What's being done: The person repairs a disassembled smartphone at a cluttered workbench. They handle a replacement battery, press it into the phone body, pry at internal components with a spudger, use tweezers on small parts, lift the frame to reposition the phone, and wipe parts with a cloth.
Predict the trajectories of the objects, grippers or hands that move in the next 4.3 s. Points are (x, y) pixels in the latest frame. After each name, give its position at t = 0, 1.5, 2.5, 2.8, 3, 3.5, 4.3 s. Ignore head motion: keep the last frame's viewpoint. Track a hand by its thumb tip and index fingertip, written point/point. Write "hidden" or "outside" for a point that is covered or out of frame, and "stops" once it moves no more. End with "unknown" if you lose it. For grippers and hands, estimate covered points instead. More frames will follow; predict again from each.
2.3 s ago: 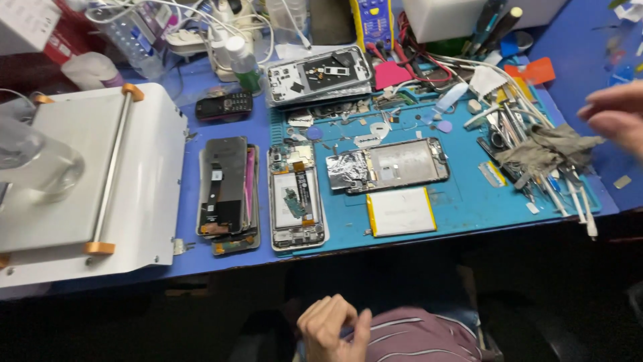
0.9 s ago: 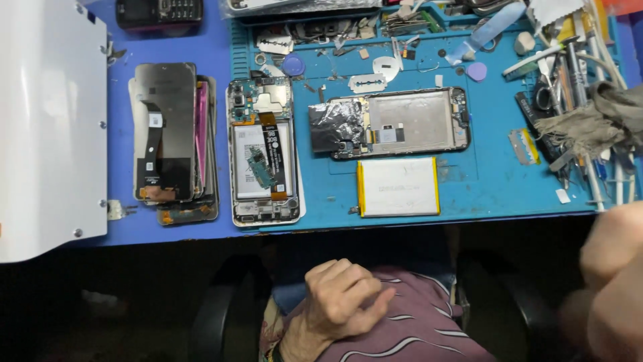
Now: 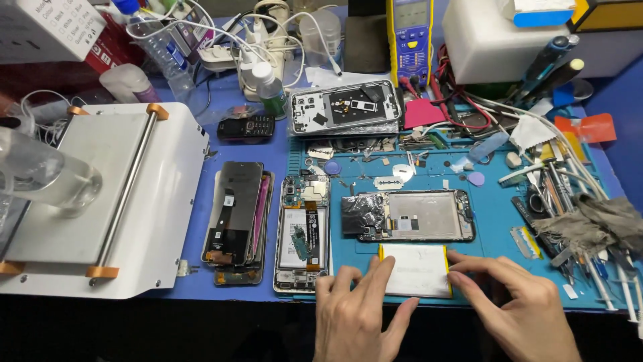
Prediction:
silver phone battery with yellow edges: (415, 270) (437, 322) (440, 358) (474, 264) (465, 263) (441, 273) (430, 278)
left hand: (411, 305)/(389, 260) outside/(439, 280) outside/(445, 296) (423, 344)/(426, 308) (405, 327)/(411, 314) (442, 294)/(427, 233) (438, 302)/(419, 249)
right hand: (460, 283)/(456, 275) outside/(480, 338) outside/(452, 317) (475, 304)/(479, 242) (469, 303)/(471, 244) (462, 321)/(447, 265) (451, 309)/(433, 271)

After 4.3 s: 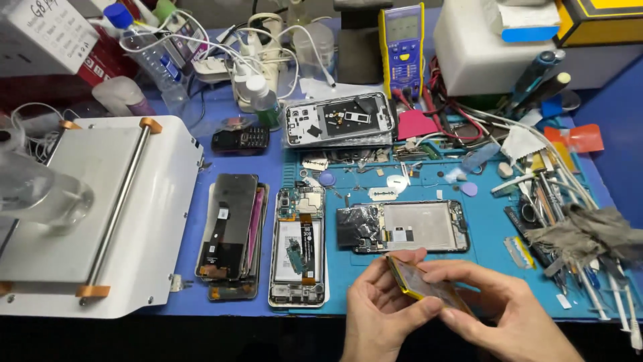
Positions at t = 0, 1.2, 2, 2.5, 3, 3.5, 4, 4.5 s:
silver phone battery with yellow edges: (427, 287) (431, 309) (429, 312) (426, 310) (426, 314) (427, 312) (433, 294) (457, 271)
left hand: (433, 310)/(414, 258) (434, 344)/(428, 268) (439, 352)/(431, 274) (436, 350)/(427, 273) (437, 356)/(428, 277) (440, 354)/(426, 272) (439, 318)/(416, 245) (440, 306)/(429, 271)
right hand: (448, 317)/(430, 280) (445, 354)/(437, 292) outside/(438, 303) outside/(428, 289) (440, 361)/(427, 296) (446, 358)/(436, 289) (448, 342)/(442, 318) (479, 292)/(469, 270)

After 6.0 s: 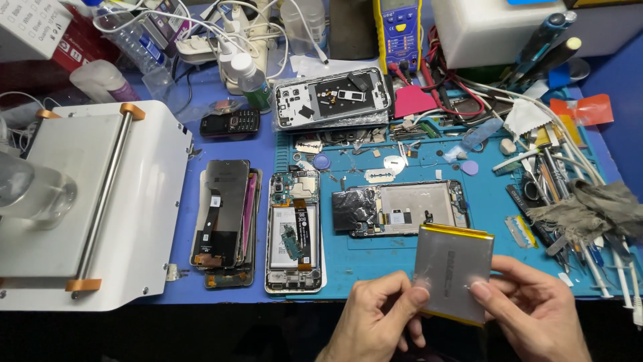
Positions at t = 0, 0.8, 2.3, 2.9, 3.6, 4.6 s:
silver phone battery with yellow edges: (453, 274) (551, 272) (451, 250) (418, 212) (425, 238) (412, 210)
left hand: (425, 292)/(414, 316) outside (415, 321)/(394, 268) (361, 263)/(356, 245) (380, 229)/(381, 221) (372, 253)/(365, 235)
right hand: (482, 295)/(474, 267) (607, 319)/(513, 226) (488, 305)/(469, 239) (458, 248)/(432, 208) (472, 290)/(434, 242) (448, 247)/(425, 212)

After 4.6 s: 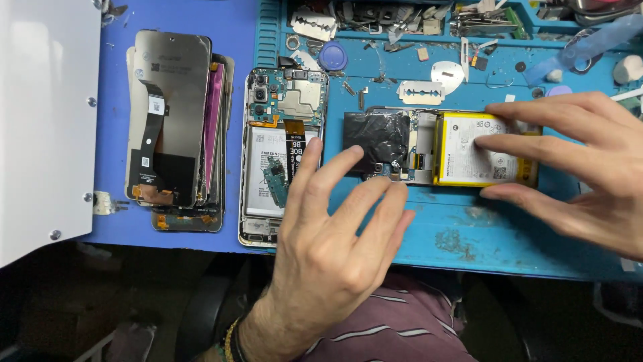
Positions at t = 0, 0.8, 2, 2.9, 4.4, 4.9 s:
silver phone battery with yellow edges: (486, 150) (473, 148) (471, 150) (473, 147) (481, 139) (478, 143)
left hand: (406, 209)/(402, 184) (400, 212)/(396, 192) (405, 222)/(403, 204) (468, 232)/(478, 204) (496, 229)/(493, 225) (488, 224)/(485, 221)
right hand: (500, 195)/(487, 142) (485, 193)/(474, 139) (484, 197)/(470, 137) (582, 173)/(578, 142) (485, 195)/(472, 140) (483, 194)/(457, 147)

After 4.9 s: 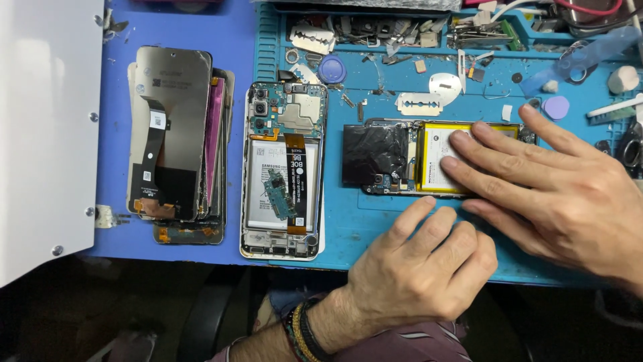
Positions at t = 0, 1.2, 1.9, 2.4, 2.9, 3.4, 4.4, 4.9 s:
silver phone battery with yellow edges: (469, 159) (442, 147) stops
left hand: (481, 238)/(478, 234) (492, 241)/(467, 190) (491, 242)/(472, 186) (491, 239)/(470, 191) (493, 240)/(471, 190) stops
right hand: (476, 206)/(450, 160) (449, 150)/(419, 130) (455, 151)/(428, 131) (447, 153)/(417, 132) (448, 151)/(422, 134) (454, 152)/(422, 136) (458, 151)/(422, 127) (449, 150)/(418, 130)

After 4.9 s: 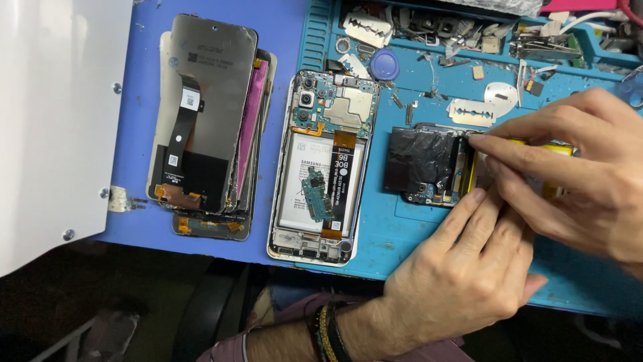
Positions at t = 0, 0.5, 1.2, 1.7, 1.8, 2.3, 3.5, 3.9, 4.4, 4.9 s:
silver phone battery with yellow edges: (519, 170) (517, 170) (518, 171) (516, 171) (516, 170) (515, 169) (522, 172) (541, 183) (553, 181) (546, 182)
left hand: (537, 272)/(526, 213) (537, 271)/(523, 221) (535, 274)/(523, 217) (534, 272)/(519, 225) (534, 272)/(518, 226) (533, 270)/(520, 224) (537, 278)/(530, 212) (550, 294)/(549, 226) (498, 264)/(490, 205) (434, 225)/(421, 167)
right hand: (503, 171)/(475, 147) (496, 173)/(474, 150) (497, 178)/(477, 151) (496, 175)/(474, 149) (496, 175)/(473, 151) (493, 174)/(473, 150) (531, 164)/(507, 139) (513, 188)/(502, 151) (565, 221)/(555, 183) (559, 231)/(550, 199)

